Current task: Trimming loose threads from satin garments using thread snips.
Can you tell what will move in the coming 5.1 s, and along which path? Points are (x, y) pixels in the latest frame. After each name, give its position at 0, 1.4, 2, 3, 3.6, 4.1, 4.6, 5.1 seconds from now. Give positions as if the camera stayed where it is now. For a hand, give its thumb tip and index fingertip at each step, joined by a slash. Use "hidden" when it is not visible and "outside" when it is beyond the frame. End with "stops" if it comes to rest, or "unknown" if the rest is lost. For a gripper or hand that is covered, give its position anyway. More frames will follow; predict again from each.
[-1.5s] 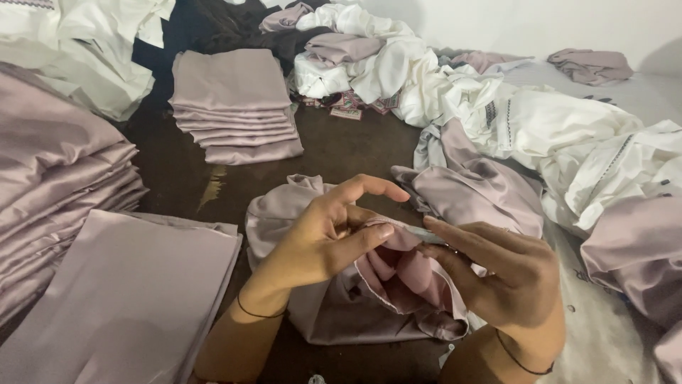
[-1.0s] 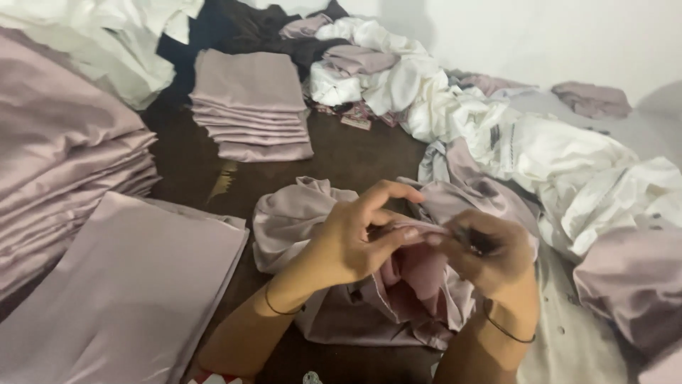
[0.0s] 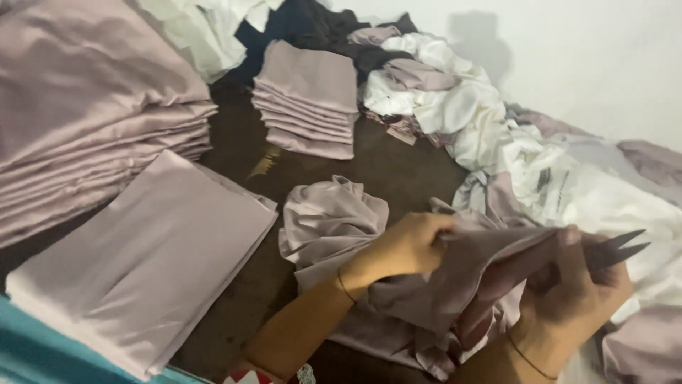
thread snips: (607, 253) outside outside (568, 278) (547, 321) (524, 303) (516, 291) (506, 289)
mauve satin garment: (426, 277) (433, 284) (429, 278) (410, 283) (415, 290) (420, 291) stops
left hand: (448, 245)/(462, 241) (412, 249)/(432, 233) (409, 190)/(413, 197) (401, 180)/(371, 200) (434, 214)/(450, 192) (443, 226)/(466, 203) (441, 225)/(465, 203) (447, 236)/(471, 209)
right hand: (570, 229)/(568, 268) (645, 267)/(635, 313) (635, 264)/(635, 307) (526, 264)/(524, 242) (499, 309)/(535, 272) (489, 294)/(519, 268) (505, 292)/(517, 275) (498, 291)/(511, 272)

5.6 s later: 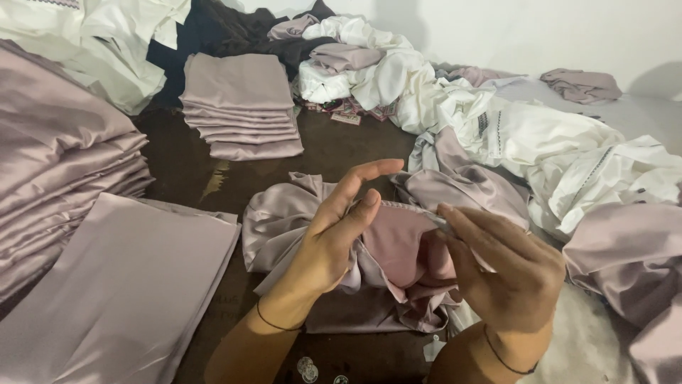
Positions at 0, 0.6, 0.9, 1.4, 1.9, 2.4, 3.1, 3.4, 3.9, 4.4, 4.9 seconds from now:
thread snips: (452, 230) (476, 229) (482, 236) (462, 237) (465, 234) (564, 208) (466, 228) (445, 229) (494, 209) (504, 200) (530, 200)
mauve satin garment: (370, 256) (365, 257) (365, 255) (366, 256) (360, 260) (382, 259) (370, 265) (368, 267) (379, 259) (384, 256) (381, 262)
left hand: (373, 192)/(397, 168) (362, 182)/(383, 162) (362, 178)/(382, 160) (369, 187)/(391, 165) (362, 181)/(384, 161) (386, 219)/(393, 202) (397, 206)/(414, 206) (407, 197)/(409, 221) (383, 217)/(402, 178) (359, 200)/(348, 197) (380, 201)/(329, 220)
right hand: (442, 231)/(447, 213) (437, 228)/(430, 208) (455, 230)/(452, 175) (433, 232)/(448, 197) (425, 245)/(433, 194) (525, 187)/(527, 208) (419, 229)/(421, 199) (411, 235)/(412, 210) (469, 189)/(464, 190) (480, 185)/(494, 211) (483, 192)/(487, 201)

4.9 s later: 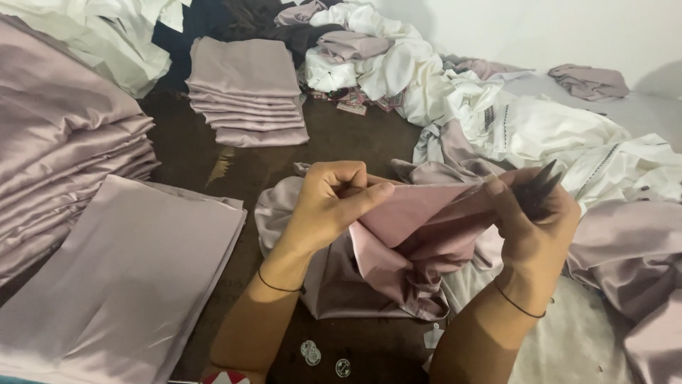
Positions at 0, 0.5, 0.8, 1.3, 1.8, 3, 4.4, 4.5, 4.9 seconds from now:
thread snips: (538, 189) (518, 182) (518, 181) (459, 225) (459, 229) (493, 227) (457, 219) (455, 220) (456, 225)
mauve satin garment: (389, 245) (389, 245) (391, 250) (378, 258) (376, 259) (384, 249) (382, 261) stops
left hand: (391, 185)/(340, 202) (392, 189)/(337, 206) (385, 185)/(333, 199) (389, 191)/(344, 223) (385, 185)/(338, 215) (359, 159)/(341, 169) (415, 200)/(413, 231) (414, 201)/(409, 236) (416, 205)/(411, 239)
right hand: (492, 180)/(495, 189) (479, 175)/(481, 185) (500, 169)/(481, 171) (410, 233)/(424, 217) (413, 225)/(414, 228) (453, 224)/(449, 218) (440, 229)/(455, 213) (439, 231)/(454, 213) (436, 235)/(448, 220)

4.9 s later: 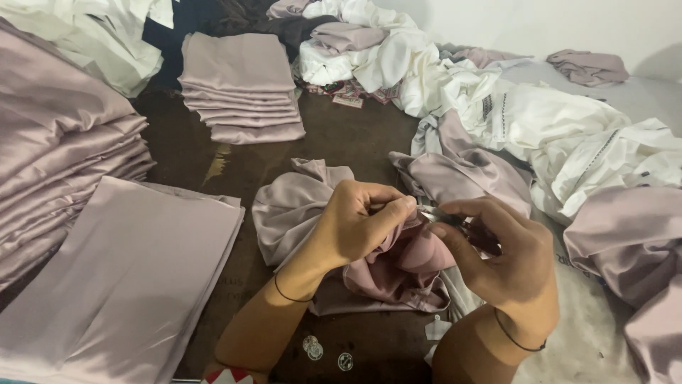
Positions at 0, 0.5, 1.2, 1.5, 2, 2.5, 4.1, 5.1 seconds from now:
thread snips: (453, 220) (483, 225) (653, 196) (658, 203) (657, 207) (487, 197) hidden (484, 166)
mauve satin garment: (378, 261) (379, 261) (420, 220) (427, 219) (426, 240) (391, 249) (579, 255) (578, 287)
mauve satin garment: (464, 171) (464, 171) (464, 171) (464, 171) (464, 171) (464, 171) (464, 171) (421, 182)
left hand: (411, 201)/(407, 235) (410, 196)/(400, 231) (332, 153)/(336, 156) (341, 157)/(320, 161) (315, 187)/(319, 187) (354, 166)/(344, 151) (354, 241)/(417, 258) (412, 193)/(400, 152)
right hand: (433, 230)/(445, 215) (437, 225)/(448, 191) (614, 176)/(617, 207) (635, 176)/(622, 207) (646, 176)/(631, 203) (454, 176)/(443, 187) (542, 211)/(570, 209) (463, 170)/(454, 173)

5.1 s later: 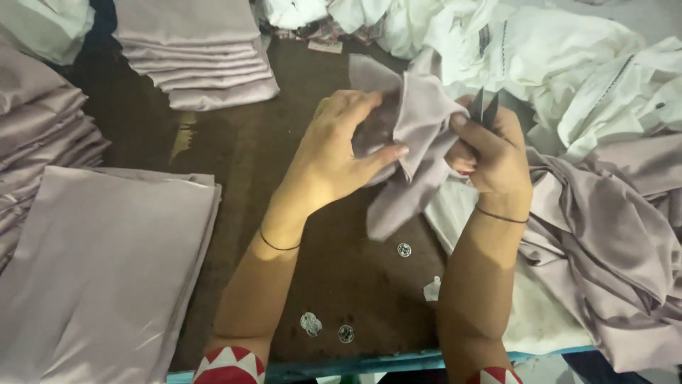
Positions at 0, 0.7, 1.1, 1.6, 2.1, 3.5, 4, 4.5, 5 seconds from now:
thread snips: (483, 112) (433, 119) (561, 111) (431, 138) (475, 150) (529, 119) (553, 115) hidden hidden
mauve satin garment: (410, 144) (373, 165) (389, 148) (384, 174) (394, 178) (414, 200) (421, 199) (445, 186) (427, 203)
left hand: (401, 153)/(384, 104) (339, 80)/(345, 95) (259, 55)/(258, 97) (365, 100)/(367, 97) (358, 120)/(364, 105) (381, 169)/(393, 155) (382, 144)/(383, 139) (382, 138)/(387, 145) (386, 134)/(391, 115)
right hand: (458, 118)/(449, 123) (406, 120)/(404, 128) (546, 95)/(551, 109) (380, 144)/(396, 133) (443, 155)/(447, 171) (490, 134)/(487, 151) (524, 122)/(524, 147) (568, 115)/(570, 117) (535, 114)/(529, 124)

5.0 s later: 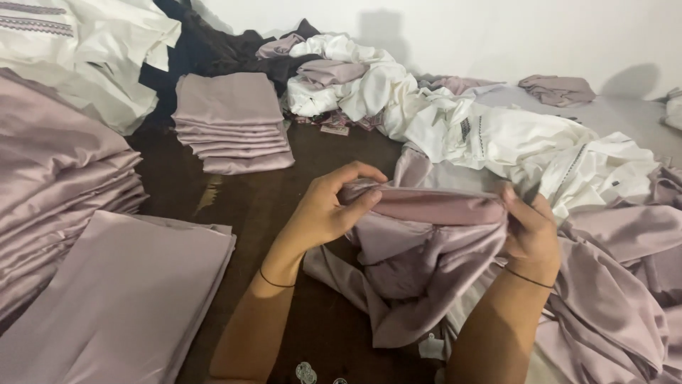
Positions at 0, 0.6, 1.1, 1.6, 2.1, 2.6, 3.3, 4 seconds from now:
thread snips: hidden (471, 185) (465, 233) (465, 245) (454, 242) (524, 233) (492, 173) (472, 207)
mauve satin garment: (416, 256) (398, 256) (405, 264) (413, 268) (415, 273) (416, 274) (409, 270) (395, 258)
left hand: (378, 195)/(382, 181) (372, 184)/(380, 185) (385, 203)/(385, 200) (384, 213)/(386, 207) (392, 221)/(397, 217) (390, 221)/(399, 216) (397, 217)/(404, 208) (351, 188)/(351, 189)
right hand: (502, 188)/(499, 196) (451, 185)/(451, 172) (434, 241)/(448, 223) (429, 252)/(445, 225) (423, 250)/(437, 229) (483, 211)/(482, 201) (461, 179)/(458, 183) (448, 211)/(442, 218)

